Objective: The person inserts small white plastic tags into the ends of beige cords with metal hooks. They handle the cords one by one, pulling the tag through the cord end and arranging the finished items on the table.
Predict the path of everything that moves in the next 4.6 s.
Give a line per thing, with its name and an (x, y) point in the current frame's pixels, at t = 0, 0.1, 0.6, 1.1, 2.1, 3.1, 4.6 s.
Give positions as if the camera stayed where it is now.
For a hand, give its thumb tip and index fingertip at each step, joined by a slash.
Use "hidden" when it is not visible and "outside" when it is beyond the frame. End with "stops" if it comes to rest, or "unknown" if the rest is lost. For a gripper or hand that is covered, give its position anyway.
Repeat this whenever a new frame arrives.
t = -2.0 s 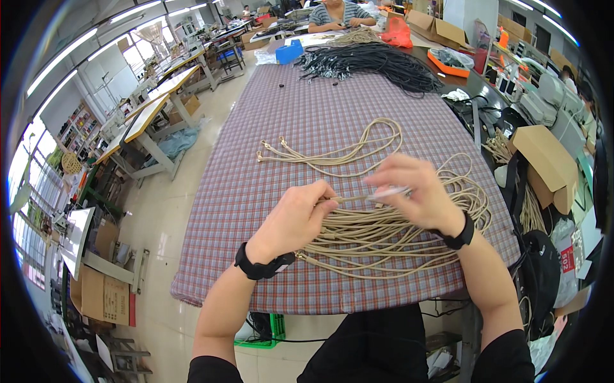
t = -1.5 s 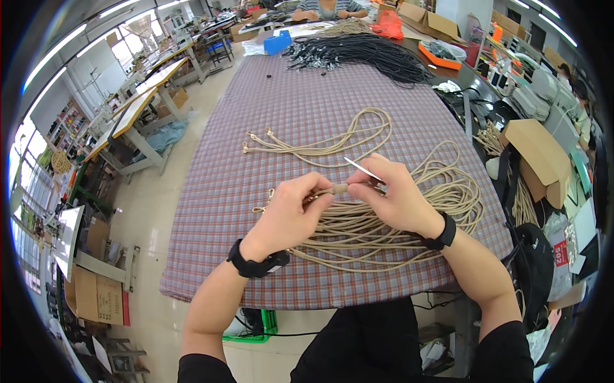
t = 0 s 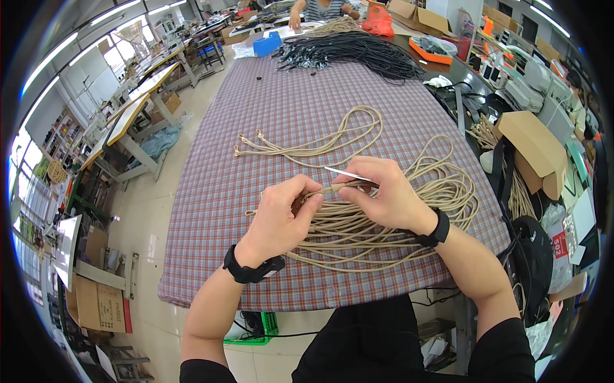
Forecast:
left hand: (317, 198)/(317, 194) (317, 199)/(318, 194) (318, 196)/(320, 188) (320, 198)/(322, 187) (319, 202)/(324, 184) (311, 198)/(320, 193) (316, 197)/(320, 196)
right hand: (341, 193)/(343, 185) (341, 196)/(342, 188) (343, 191)/(346, 187) (344, 192)/(348, 191) (340, 194)/(339, 192) (338, 201)/(334, 200) (334, 200)/(334, 195)

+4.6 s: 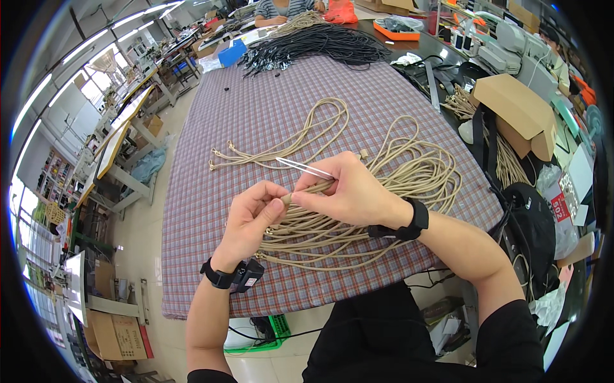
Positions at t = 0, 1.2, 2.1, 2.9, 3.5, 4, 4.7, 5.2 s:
white threading loop: (305, 169) (297, 175) (386, 114) (344, 134) (326, 156) (320, 159) (347, 135) (360, 89)
beige cord with metal hooks: (315, 191) (315, 194) (330, 194) (319, 199) hidden hidden hidden hidden
beige cord with metal hooks: (300, 163) (300, 163) (300, 163) (300, 163) (298, 159) (301, 160) (251, 146) (206, 192)
left hand: (281, 200)/(288, 198) (281, 203)/(288, 199) (255, 201)/(254, 202) (221, 183)/(218, 165) (230, 172)/(228, 172) (250, 196)/(249, 192) (145, 170)/(156, 172) (128, 207)/(135, 210)
right hand: (297, 200)/(299, 195) (303, 202)/(301, 200) (396, 121)/(407, 126) (339, 137)/(334, 133) (338, 163)/(317, 160) (330, 164)/(321, 157) (347, 136)/(345, 128) (366, 95)/(376, 106)

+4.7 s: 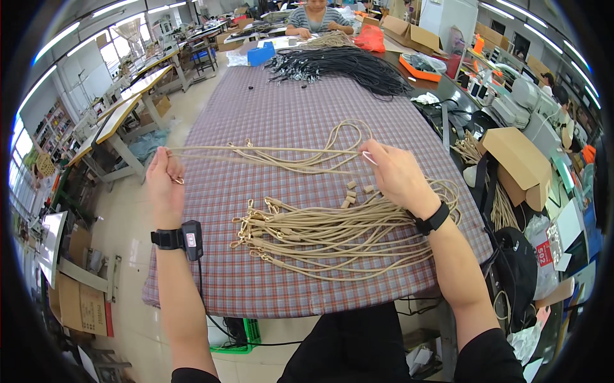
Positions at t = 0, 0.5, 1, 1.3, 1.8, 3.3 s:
white threading loop: (368, 158) (389, 120) (375, 136) (395, 133) (364, 182) (369, 148)
beige cord with metal hooks: (273, 149) (211, 184) (290, 176) (285, 173) (295, 169) (263, 146)
left hand: (158, 146)/(169, 151) (126, 179)/(134, 184) (232, 165)/(231, 176) (222, 158)/(224, 168) (250, 165)/(252, 168) (152, 149)/(169, 146)
right hand: (369, 159)/(368, 151) (394, 126)/(399, 138) (375, 140)/(371, 149) (393, 124)/(382, 128) (354, 189)/(345, 187) (370, 151)/(374, 149)

